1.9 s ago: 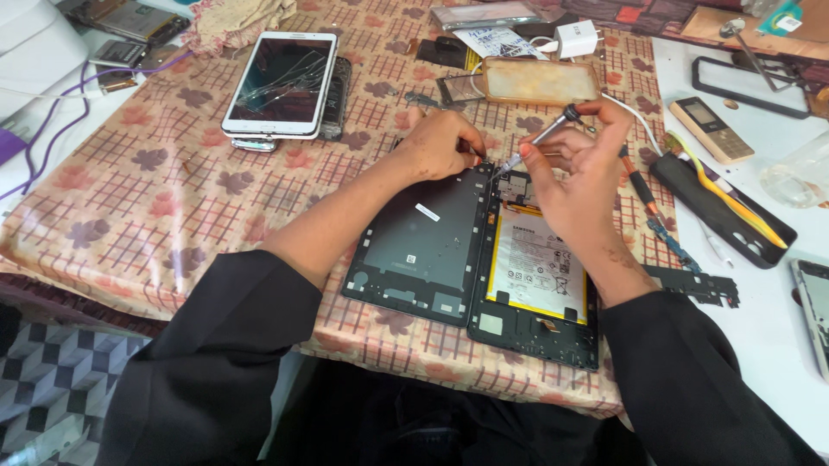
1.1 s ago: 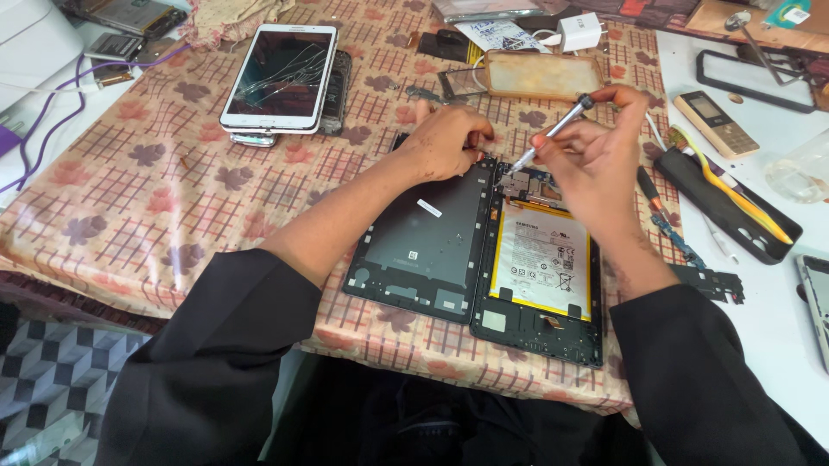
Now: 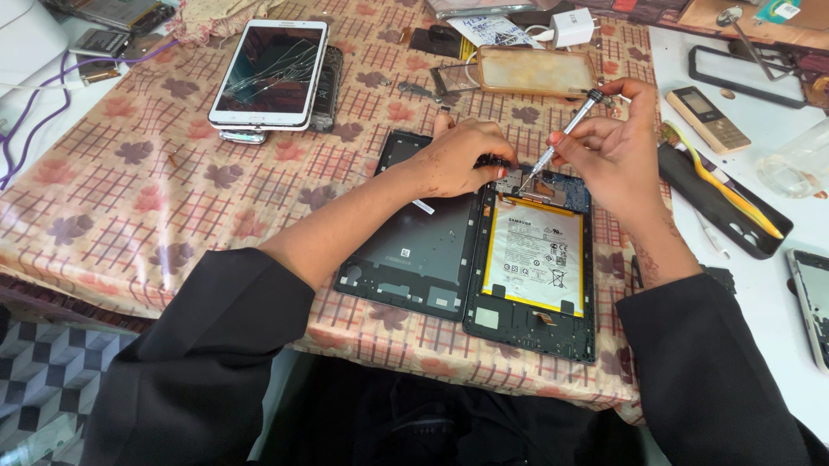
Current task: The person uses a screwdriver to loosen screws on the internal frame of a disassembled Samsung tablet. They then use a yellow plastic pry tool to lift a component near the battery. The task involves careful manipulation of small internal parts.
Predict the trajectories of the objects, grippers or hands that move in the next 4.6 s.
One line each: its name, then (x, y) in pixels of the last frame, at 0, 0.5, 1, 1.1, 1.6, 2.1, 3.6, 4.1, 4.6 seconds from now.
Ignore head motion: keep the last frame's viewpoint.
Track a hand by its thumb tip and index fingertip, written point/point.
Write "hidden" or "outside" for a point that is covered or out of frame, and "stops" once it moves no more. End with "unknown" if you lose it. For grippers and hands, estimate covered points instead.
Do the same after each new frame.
right hand: (559, 138)/(604, 94) (555, 137)/(601, 96) (551, 140)/(597, 96) (551, 141)/(596, 92) (552, 139)/(599, 97) (552, 148)/(591, 99) (542, 150)/(586, 94) (537, 149)/(575, 93) (544, 148)/(591, 97)

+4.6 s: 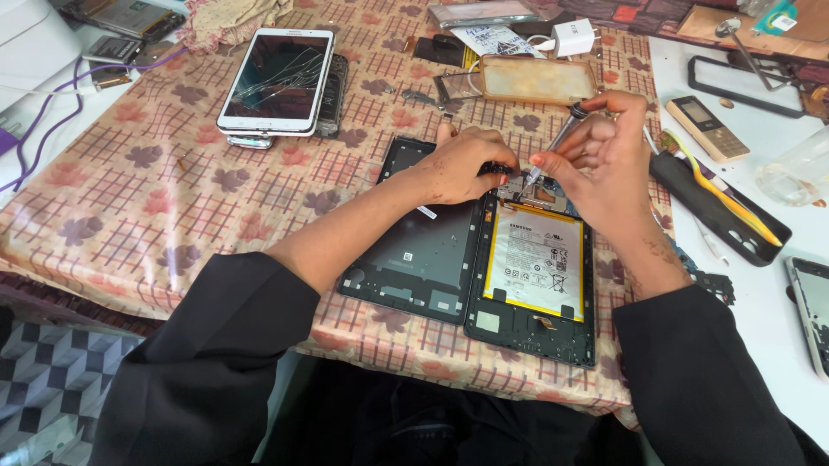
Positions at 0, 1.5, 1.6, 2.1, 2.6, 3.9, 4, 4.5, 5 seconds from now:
silver precision screwdriver with black cap: (551, 151) (546, 150) (544, 152) (546, 149) (545, 153) (544, 151) (544, 152) (519, 156) (511, 163)
left hand: (502, 183)/(508, 178) (500, 184)/(509, 174) (501, 184)/(511, 171) (504, 183)/(512, 173) (503, 184)/(511, 174) (465, 179)/(468, 169) stops
right hand: (543, 155)/(588, 106) (533, 156)/(575, 99) (530, 166)/(571, 105) (534, 164)/(577, 104) (529, 167)/(575, 110) (543, 150)/(575, 114) (540, 152)/(580, 114) (522, 160)/(561, 123) (511, 168)/(536, 136)

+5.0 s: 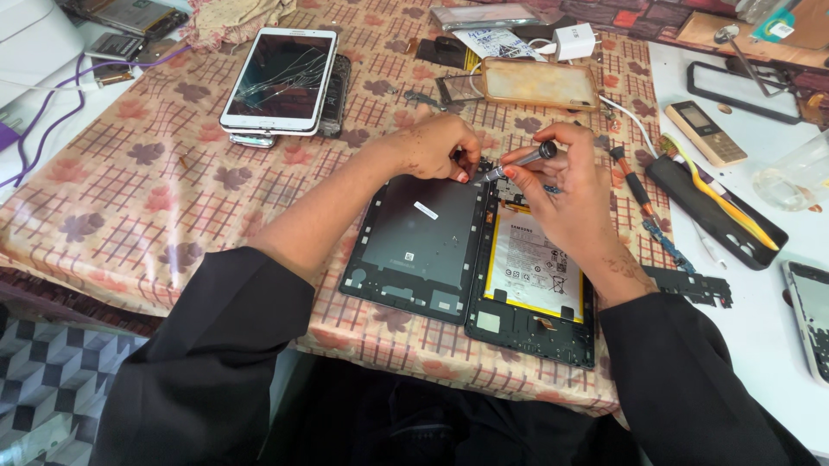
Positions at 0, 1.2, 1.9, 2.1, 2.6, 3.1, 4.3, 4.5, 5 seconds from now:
silver precision screwdriver with black cap: (514, 164) (569, 141) (559, 146) (558, 147) (558, 147) (553, 149) (554, 149) (552, 149) (539, 144)
left hand: (462, 183)/(469, 174) (462, 182)/(467, 173) (463, 181)/(466, 172) (462, 181)/(467, 172) (463, 181)/(467, 172) (476, 190)/(500, 172) (483, 197)/(497, 192) (482, 195)/(494, 191) (479, 193)/(490, 191)
right hand: (514, 169)/(540, 137) (565, 134)/(605, 106) (552, 142)/(589, 107) (552, 142)/(588, 106) (551, 142)/(587, 106) (548, 144)/(593, 103) (552, 144)/(594, 109) (550, 146)/(590, 114) (528, 153)/(568, 108)

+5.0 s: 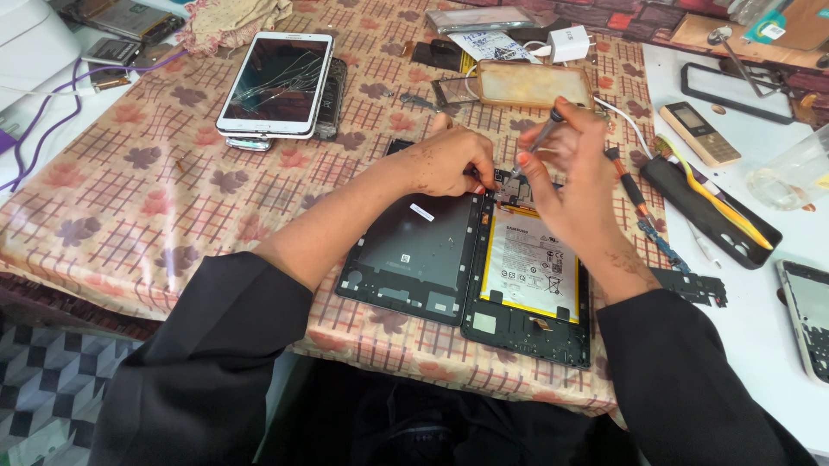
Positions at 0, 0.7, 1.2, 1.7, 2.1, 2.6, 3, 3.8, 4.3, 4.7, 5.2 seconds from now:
silver precision screwdriver with black cap: (534, 145) (535, 145) (535, 142) (533, 146) (532, 147) (538, 145) (535, 150) (539, 148) (534, 151) (517, 159) (522, 156)
left hand: (476, 195)/(486, 192) (468, 189)/(476, 183) (465, 196)/(467, 189) (459, 185)/(472, 183) stops
right hand: (522, 154)/(561, 110) (512, 161)/(567, 103) (521, 158)/(564, 102) (522, 153)/(558, 108) (521, 156)/(562, 108) (521, 157)/(572, 108) (515, 162)/(568, 117) (524, 159)/(575, 115) (524, 154)/(580, 120) (507, 168)/(559, 127) (512, 162)/(567, 125)

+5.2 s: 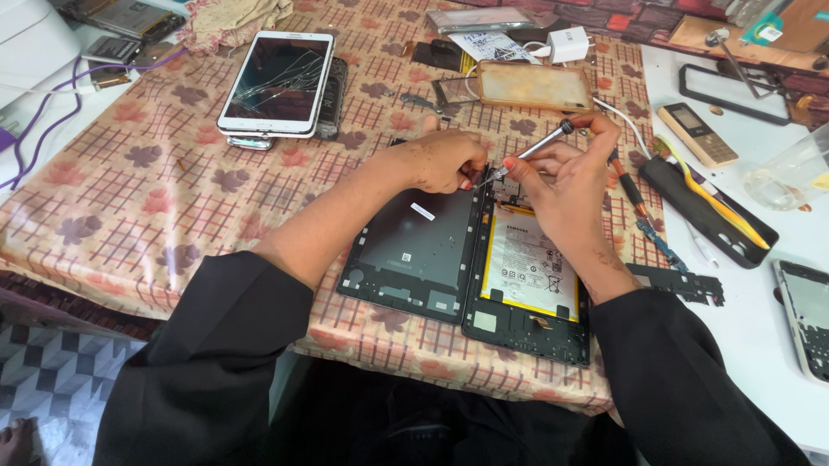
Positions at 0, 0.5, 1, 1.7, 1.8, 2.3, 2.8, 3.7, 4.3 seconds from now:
silver precision screwdriver with black cap: (523, 155) (584, 133) (580, 137) (582, 136) (585, 133) (552, 143) stops
left hand: (463, 189)/(469, 180) (474, 183)/(512, 167) (476, 181)/(508, 184) (468, 178)/(508, 183) (470, 178)/(507, 183) (482, 185)/(509, 186) (482, 184)/(510, 185) (476, 183)/(508, 185) (464, 183)/(514, 181)
right hand: (513, 161)/(568, 124) (573, 131)/(629, 106) (570, 133)/(624, 110) (571, 132)/(625, 106) (573, 128)/(629, 105) (538, 150)/(580, 111) stops

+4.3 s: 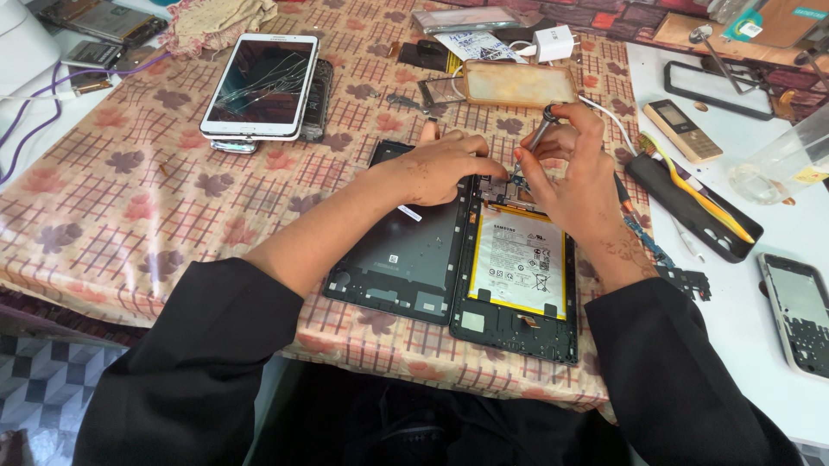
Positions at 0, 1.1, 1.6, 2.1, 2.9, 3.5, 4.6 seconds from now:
left hand: (451, 184)/(500, 182) (465, 183)/(501, 181) (468, 185)/(503, 181) (477, 192)/(499, 182) (473, 187)/(490, 186) (475, 191)/(489, 187) (471, 195)/(488, 192)
right hand: (521, 152)/(560, 111) (527, 144)/(566, 101) (531, 142)/(572, 99) (537, 150)/(563, 99) (542, 139)/(577, 98) (519, 157)/(560, 109) (535, 143)/(578, 99)

